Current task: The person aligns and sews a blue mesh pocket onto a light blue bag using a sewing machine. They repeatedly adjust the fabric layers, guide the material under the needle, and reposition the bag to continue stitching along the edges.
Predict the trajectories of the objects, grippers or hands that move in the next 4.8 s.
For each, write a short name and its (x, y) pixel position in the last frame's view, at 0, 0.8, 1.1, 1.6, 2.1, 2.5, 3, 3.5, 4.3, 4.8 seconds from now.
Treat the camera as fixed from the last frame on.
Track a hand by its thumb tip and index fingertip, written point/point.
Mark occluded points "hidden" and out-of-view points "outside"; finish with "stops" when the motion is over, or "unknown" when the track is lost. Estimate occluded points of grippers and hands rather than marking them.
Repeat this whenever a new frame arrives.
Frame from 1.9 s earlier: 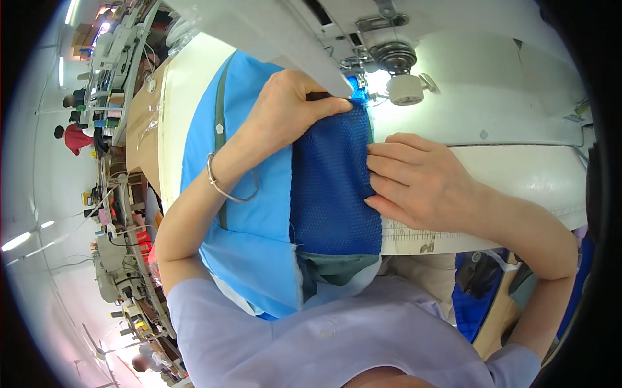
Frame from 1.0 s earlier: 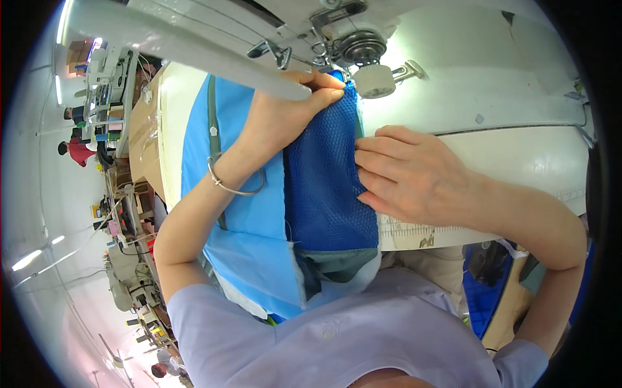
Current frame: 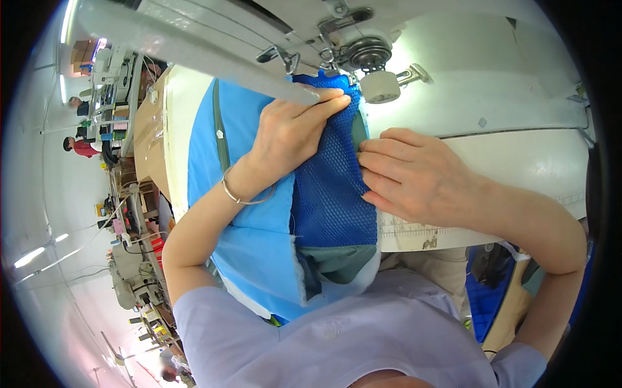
light blue bag panel with blue mesh pocket: (286, 194) (285, 186) (286, 178) (289, 178) (289, 173) (289, 171) (289, 178) (288, 181) (270, 205) (276, 200)
left hand: (324, 112)/(346, 98) (328, 111)/(348, 98) (336, 101)/(349, 92) (340, 106)/(353, 98) (335, 99)/(359, 94) (331, 94)/(361, 89) (335, 104)/(364, 99) (322, 107)/(353, 94) (310, 237)/(322, 227) (308, 249)/(325, 242)
right hand: (369, 196)/(375, 181) (376, 192)/(379, 173) (382, 177)/(380, 158) (388, 181)/(386, 162) (413, 69)/(419, 54) (410, 41)/(417, 28) (411, 45)/(414, 31) (419, 101)/(414, 88) (386, 244)/(388, 238) (373, 203)/(365, 186)

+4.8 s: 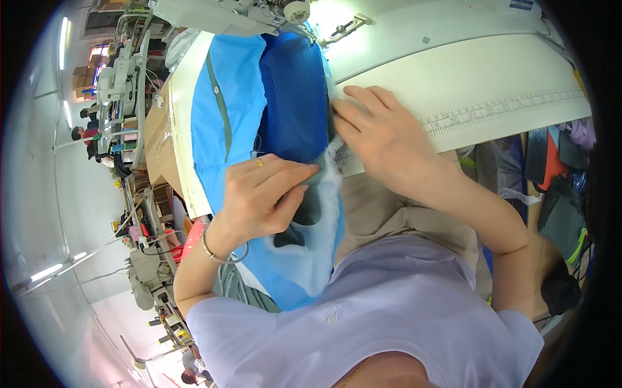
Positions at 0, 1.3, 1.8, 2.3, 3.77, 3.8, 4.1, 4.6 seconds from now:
light blue bag panel with blue mesh pocket: (264, 141) (273, 165) (275, 169) (274, 170) (278, 130) (277, 129) (263, 137) (271, 131)
left hand: (299, 185)/(310, 170) (320, 108)/(326, 99) (323, 109)/(326, 100) (320, 112)/(322, 102) (309, 76)/(326, 62) (309, 75)/(325, 60) (304, 79)/(321, 68) (304, 103)/(311, 86)
right hand: (354, 139)/(344, 123) (372, 146)/(349, 132) (381, 143)/(360, 137) (373, 112)/(347, 97) (381, 93)/(353, 83) (381, 92)/(354, 82) (365, 101)/(344, 95) (360, 89)/(344, 84)

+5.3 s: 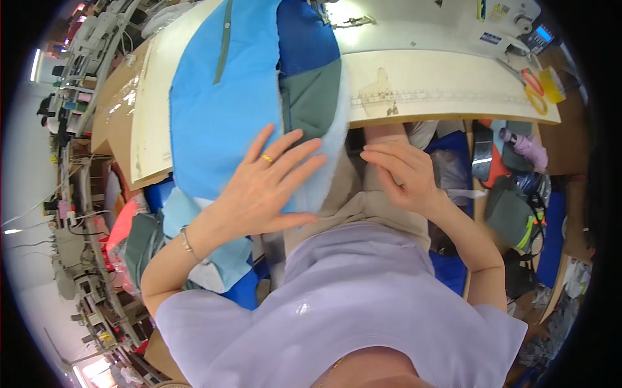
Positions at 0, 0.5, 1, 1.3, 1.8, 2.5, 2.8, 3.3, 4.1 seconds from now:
light blue bag panel with blue mesh pocket: (260, 97) (251, 98) (258, 87) (258, 85) (262, 86) (266, 89) (267, 79) (265, 73) (261, 82)
left hand: (307, 204)/(319, 159) (302, 140)/(312, 118) (284, 128)/(275, 117) (291, 139)/(286, 130) (309, 139)/(302, 127) (314, 58)/(335, 50) (307, 62)/(325, 50) (313, 57)/(318, 48) (315, 81)/(330, 63)
right hand: (379, 163)/(369, 152) (356, 140)/(345, 123) (340, 129)/(330, 117) (348, 125)/(343, 113) (333, 132)/(324, 120) (354, 107)/(342, 90) (355, 70)/(343, 58) (340, 64)/(335, 58) (354, 79)/(350, 67)

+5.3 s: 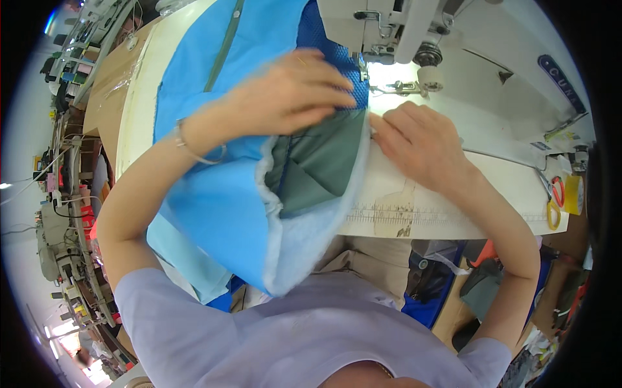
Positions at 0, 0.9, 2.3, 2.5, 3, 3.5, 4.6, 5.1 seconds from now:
light blue bag panel with blue mesh pocket: (262, 131) (193, 88) (252, 147) (247, 149) (252, 154) (254, 152) (258, 151) (259, 148)
left hand: (316, 97)/(340, 85) (68, 78)/(94, 52) (282, 145)/(301, 116) (342, 134)/(347, 113) (334, 112)/(332, 104) (331, 106)/(330, 102) (335, 116)/(332, 110) (339, 129)/(348, 118)
right hand: (383, 146)/(375, 126) (294, 172)/(296, 154) (317, 239)/(322, 219) (301, 260)/(303, 250) (354, 214)/(358, 194) (370, 156)/(359, 135) (371, 144)/(368, 119) (369, 170)/(358, 149)

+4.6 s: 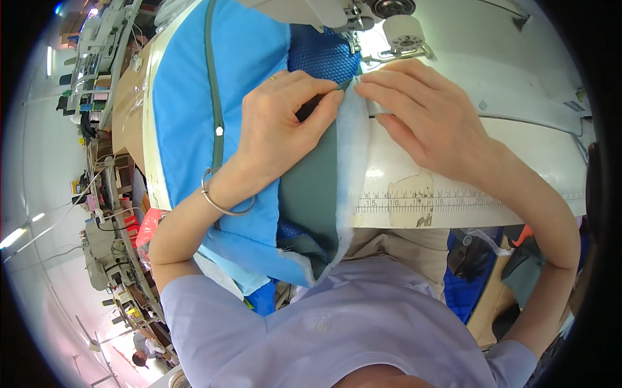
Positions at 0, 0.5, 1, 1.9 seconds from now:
light blue bag panel with blue mesh pocket: (259, 150) (261, 147) (261, 139) (267, 140)
left hand: (334, 99)/(331, 93) (342, 112)/(349, 98) (351, 135)/(358, 106) (346, 92)/(358, 74)
right hand: (380, 124)/(368, 97) (383, 152)/(365, 131) (391, 152)/(373, 134) (398, 134)/(366, 122)

